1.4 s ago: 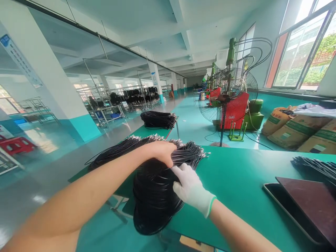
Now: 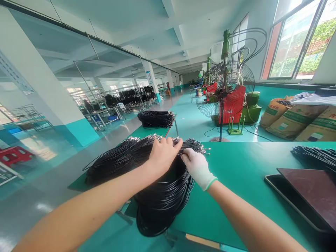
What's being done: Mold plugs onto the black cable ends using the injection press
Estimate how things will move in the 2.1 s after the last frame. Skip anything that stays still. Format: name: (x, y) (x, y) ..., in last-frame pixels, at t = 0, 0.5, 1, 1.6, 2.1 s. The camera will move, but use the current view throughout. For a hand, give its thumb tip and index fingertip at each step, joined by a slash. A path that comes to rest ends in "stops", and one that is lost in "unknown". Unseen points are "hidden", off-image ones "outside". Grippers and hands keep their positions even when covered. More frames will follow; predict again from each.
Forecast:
large bundle of black cables: (176, 155) (178, 137) (177, 148) (168, 147) (170, 147)
left hand: (170, 151)/(180, 139) (158, 113)/(168, 111) (176, 134)/(185, 134) (173, 132)/(183, 130) (173, 132)/(182, 127)
right hand: (184, 155)/(184, 154) (159, 200)/(170, 196) (159, 198)/(170, 195) (152, 189)/(152, 187) (181, 180)/(175, 180)

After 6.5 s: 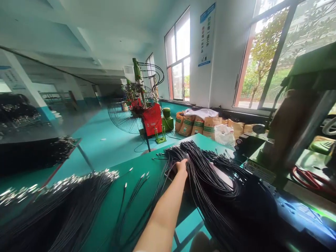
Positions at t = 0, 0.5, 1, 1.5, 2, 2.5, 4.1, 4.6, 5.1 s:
few loose black cables with metal tips: (129, 210) (129, 210) (129, 210) (119, 231) (166, 229) (201, 235) hidden hidden hidden

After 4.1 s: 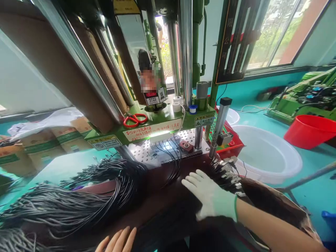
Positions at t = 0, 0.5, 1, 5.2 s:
small bunch of black cables with molded plugs: (174, 167) (174, 167) (174, 167) (37, 177)
right hand: (197, 223)/(182, 184) (208, 213)/(199, 196) (213, 217)/(199, 188) unknown

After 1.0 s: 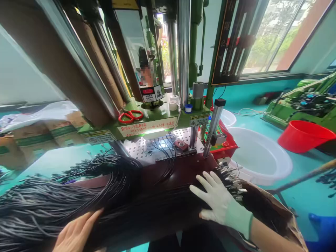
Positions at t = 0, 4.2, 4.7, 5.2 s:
large bundle of black cables: (100, 213) (100, 213) (100, 213) (75, 207)
small bunch of black cables with molded plugs: (169, 165) (26, 168) (102, 159) hidden
left hand: (99, 238)/(102, 211) (6, 157)/(32, 160) (103, 147)/(98, 154) (18, 192)/(5, 201)

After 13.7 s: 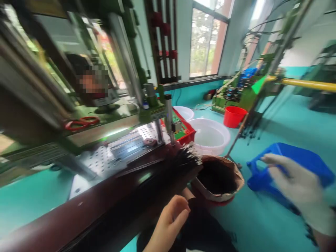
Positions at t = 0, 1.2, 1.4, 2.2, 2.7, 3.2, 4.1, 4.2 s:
small bunch of black cables with metal tips: hidden hidden hidden (150, 148) (154, 150) (154, 185) (152, 191) (148, 187)
left hand: (189, 208)/(189, 208) (141, 185)/(138, 173) (162, 171)/(157, 164) (143, 154)/(145, 155) (148, 160)/(148, 162) (160, 193)/(160, 197) (161, 178)/(168, 186) (155, 177)/(161, 184)
right hand: (268, 166)/(264, 156) (178, 173)/(172, 169) (181, 170)/(174, 167) (162, 167)/(153, 171) (170, 155)/(158, 150) (152, 189)/(141, 198) (141, 195)/(131, 191) (139, 182)/(130, 181)

